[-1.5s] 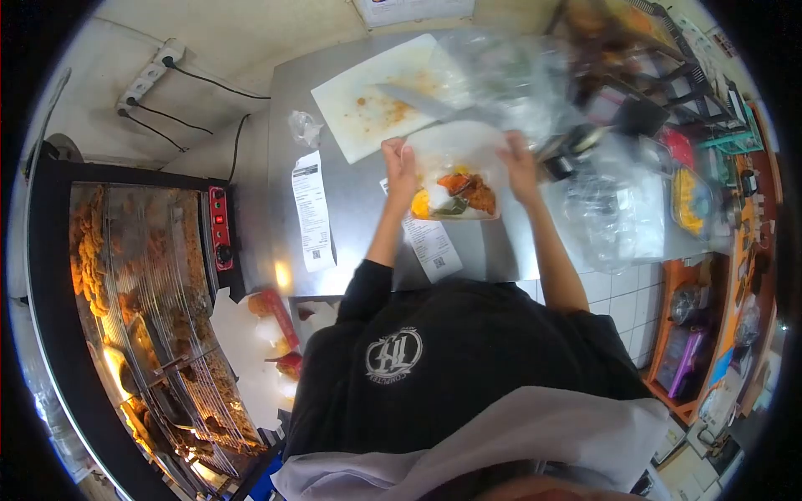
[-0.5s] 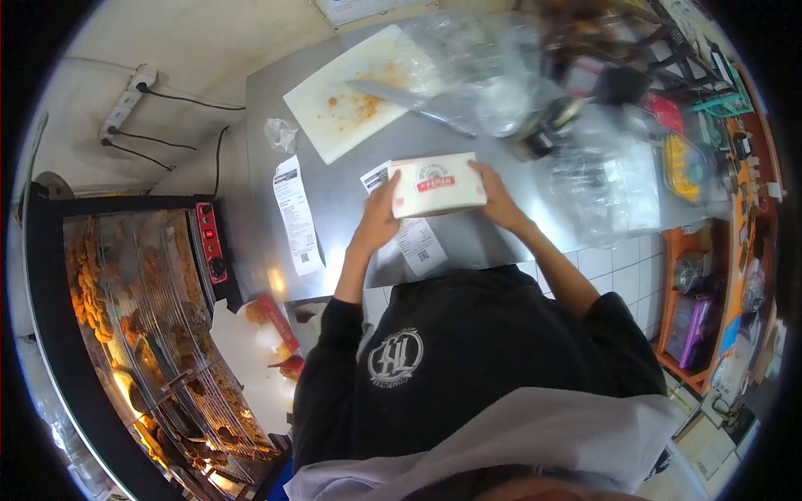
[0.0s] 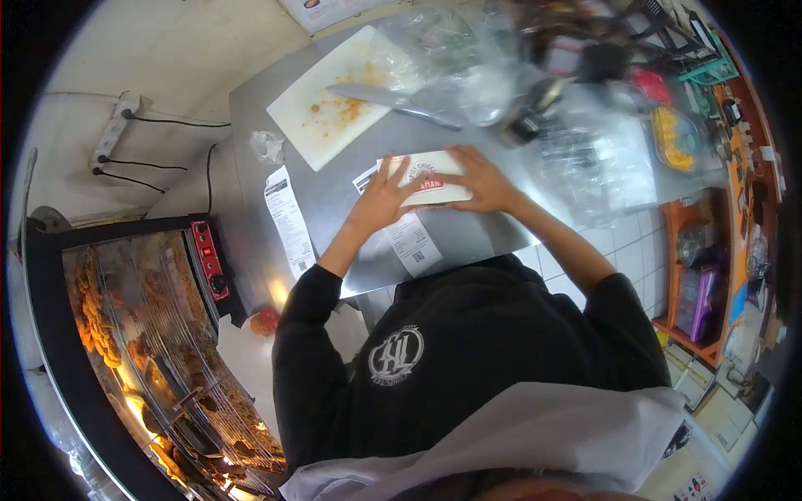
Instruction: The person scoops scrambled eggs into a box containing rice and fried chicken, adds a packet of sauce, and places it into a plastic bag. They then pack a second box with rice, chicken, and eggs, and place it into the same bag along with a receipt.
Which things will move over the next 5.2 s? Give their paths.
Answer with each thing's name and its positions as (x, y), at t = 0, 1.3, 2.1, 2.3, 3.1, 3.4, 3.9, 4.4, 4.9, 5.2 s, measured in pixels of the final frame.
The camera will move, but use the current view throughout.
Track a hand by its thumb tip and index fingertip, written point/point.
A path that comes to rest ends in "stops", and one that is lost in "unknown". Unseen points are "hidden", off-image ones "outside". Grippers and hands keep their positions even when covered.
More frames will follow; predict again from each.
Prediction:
white and red meal box with logo lid: (425, 179) (437, 167) (445, 167) stops
clear plastic bag: hidden hidden (619, 161) (622, 165) (666, 160) (712, 180) (683, 251) (556, 274) (555, 298) (548, 324)
left hand: (416, 209)/(424, 174) (448, 199)/(447, 195) (545, 197)/(550, 186) (639, 198)/(647, 186) (632, 183)/(622, 146) (632, 166)/(634, 139) (690, 277)/(696, 246) (511, 325)/(492, 296) (563, 316)/(551, 322) (506, 381)/(507, 391)
right hand: (452, 209)/(436, 176) (478, 180)/(475, 172) (621, 155)/(626, 148) (623, 149)/(630, 146) (670, 179)/(670, 182) (745, 195)/(747, 190) (673, 269)/(675, 265) (605, 243)/(604, 229) (555, 321)/(547, 320) (575, 263)/(592, 262)

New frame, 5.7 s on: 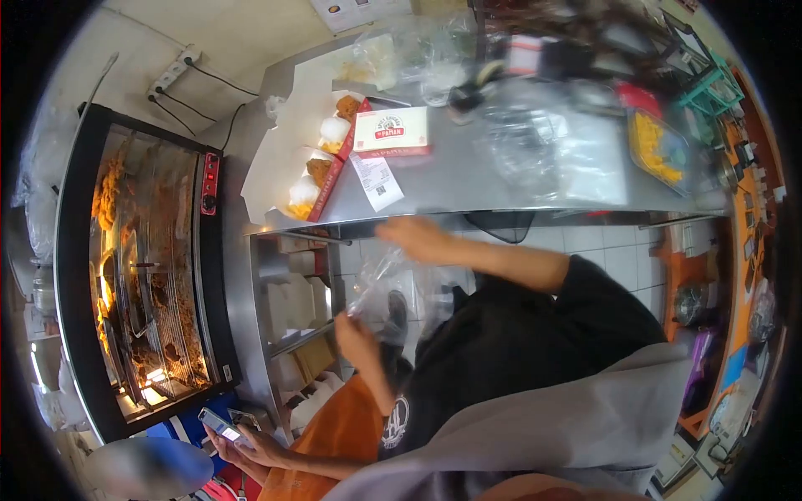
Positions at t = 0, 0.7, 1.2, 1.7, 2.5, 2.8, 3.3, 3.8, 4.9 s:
white and red meal box with logo lid: (392, 132) (388, 130) (389, 105) (337, 194) (422, 155) (427, 149) (427, 149) (427, 149) (462, 165)
clear plastic bag: (395, 286) (421, 281) (448, 132) (413, 158) (417, 142) (418, 128) (421, 127) (415, 132) (414, 159)
left hand: (358, 319)/(352, 318) (393, 317)/(372, 298) (418, 204)/(368, 131) (327, 217)/(311, 199) (334, 154)/(328, 133) (349, 136)/(345, 111) (345, 138)/(338, 111) (331, 143)/(308, 124) (425, 144)/(424, 145)
right hand: (394, 240)/(392, 239) (403, 167)/(382, 134) (399, 108)/(354, 71) (382, 205)/(323, 143) (435, 145)/(407, 117) (571, 83)/(564, 74) (422, 150)/(405, 142) (510, 135)/(477, 70) (459, 117)/(436, 126)

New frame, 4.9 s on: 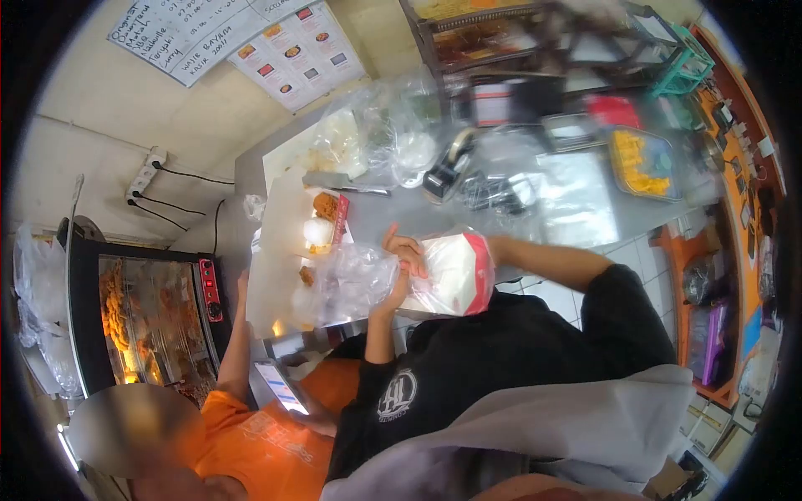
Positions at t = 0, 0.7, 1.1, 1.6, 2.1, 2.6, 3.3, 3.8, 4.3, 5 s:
white and red meal box with logo lid: (449, 273) (421, 247) (424, 256) (437, 255) (426, 251) (422, 250) (415, 251) (413, 250) (409, 250) (398, 249)
clear plastic bag: (401, 276) (398, 255) (417, 258) (428, 257) (420, 258) (411, 273) (408, 283) stops
left hand: (408, 257)/(408, 253) (385, 248)/(388, 247) (417, 262)/(414, 252) (412, 255)/(404, 247) (417, 261)/(403, 256) (418, 270)/(417, 264) (416, 271)/(419, 267) (411, 273)/(412, 269) (409, 272)/(412, 269) (355, 279)/(370, 267)
right hand: (437, 225)/(416, 233) (563, 126)/(561, 126) (572, 126)/(572, 123) (569, 126)/(561, 124) (412, 278)/(407, 282) (431, 271)/(431, 274) (429, 260)/(429, 265) stops

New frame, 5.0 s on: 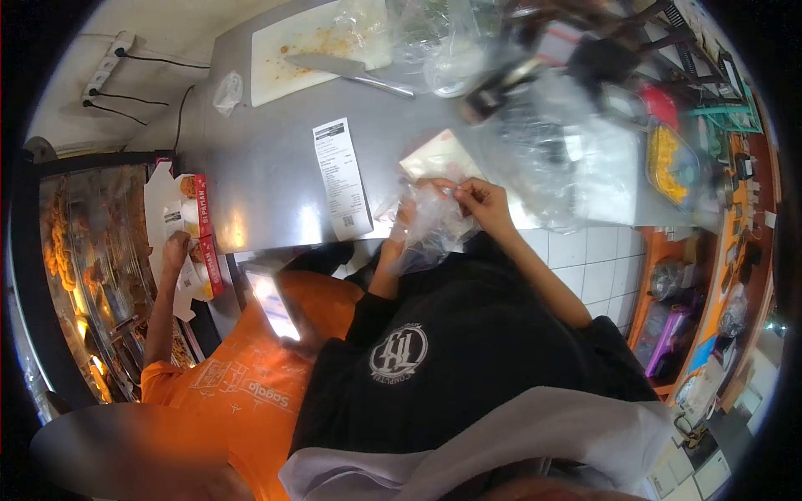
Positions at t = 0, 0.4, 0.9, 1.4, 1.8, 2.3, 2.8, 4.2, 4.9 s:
clear plastic bag: (432, 213) (445, 206) (446, 208) (449, 216) (447, 212) (436, 213) (440, 208) (438, 206) (440, 213)
left hand: (377, 200)/(397, 187) (441, 201)/(453, 183) (450, 196)/(447, 184) (269, 329)/(278, 295) (421, 221)/(417, 205) (439, 200)/(446, 202) (447, 190)/(448, 195) (431, 184)/(444, 182) (445, 196)/(449, 181)
right hand: (457, 193)/(458, 197) (471, 186)/(471, 179) (459, 202)/(464, 187) (459, 212)/(466, 189) (459, 200)/(470, 180) (474, 192)/(482, 171) (473, 183)/(491, 171) (471, 193)/(474, 183) (468, 200)/(465, 198)

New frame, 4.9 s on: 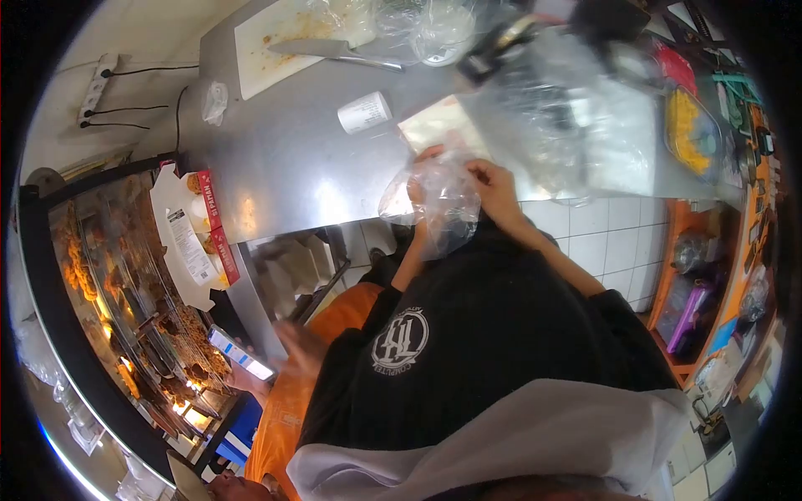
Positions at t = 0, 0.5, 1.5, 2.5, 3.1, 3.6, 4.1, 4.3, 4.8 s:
white and red meal box with logo lid: (444, 138) (441, 138) (441, 138) (412, 179) (275, 149) stops
clear plastic bag: (439, 188) (432, 186) (431, 185) (389, 211) (268, 162) stops
printed receipt with QR code: (363, 113) (363, 113) (363, 113) (363, 113) (416, 186) (401, 148) (403, 151) (401, 151) (413, 112)
left hand: (441, 170)/(446, 154) (437, 167)/(443, 151) (434, 163)/(445, 155) (387, 217)/(390, 184) (371, 169)/(280, 134) (425, 169)/(400, 139) (428, 174)/(391, 137) (425, 155)/(383, 121) (423, 102)/(434, 100)
right hand: (466, 174)/(463, 172) (458, 160)/(460, 164) (463, 162)/(464, 165) (431, 116)/(436, 116) (437, 170)/(417, 172) (413, 146)/(416, 143) (426, 138)/(430, 134) (420, 159)/(422, 137) (473, 75)/(496, 57)

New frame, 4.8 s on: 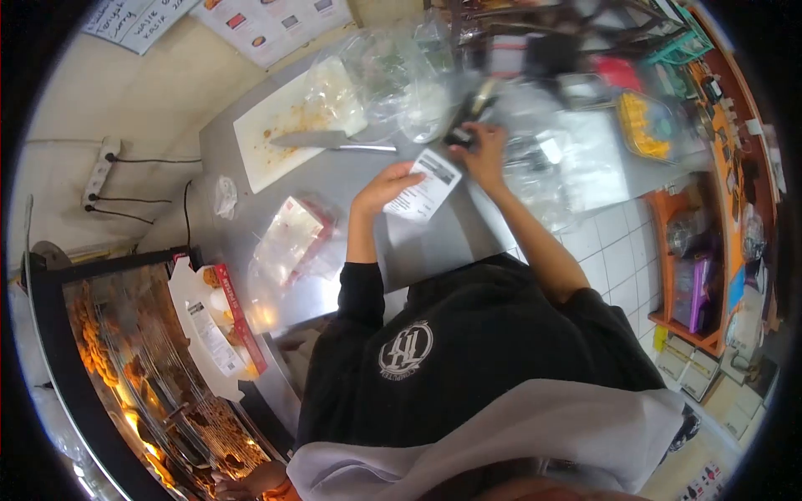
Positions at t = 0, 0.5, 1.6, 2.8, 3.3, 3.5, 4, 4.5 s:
white and red meal box with logo lid: (292, 238) (292, 238) (292, 238) (278, 263) (399, 195) (408, 181) stops
clear plastic bag: (291, 249) (291, 249) (291, 249) (284, 272) (404, 218) (368, 220) stops
printed receipt with QR code: (422, 187) (462, 177) (417, 185) hidden hidden hidden hidden hidden
black tape dispenser: (471, 118) (472, 103) (455, 106) stops
open box of rice, chicken and eggs: (208, 292) (208, 292) (208, 292) (208, 292) (208, 292) (208, 292) (230, 288) (225, 280)
open box of rice, chicken and eggs: (232, 349) (232, 349) (232, 349) (232, 349) (232, 349) (232, 349) (230, 353) (253, 346)
long printed receipt: (213, 337) (213, 337) (213, 337) (213, 337) (213, 337) (213, 337) (211, 321) (267, 388)
left hand: (425, 177)/(433, 174) (477, 157)/(477, 160) (368, 200)/(362, 191) (231, 470)/(225, 469) outside outside (207, 343)/(199, 349) (248, 388)/(257, 392)
right hand: (458, 145)/(474, 124) (486, 124)/(483, 135) (420, 154)/(425, 148) (298, 267)/(283, 262) (423, 216)/(415, 198) (347, 224)/(338, 210) (205, 269)/(209, 261) (206, 248)/(207, 246)

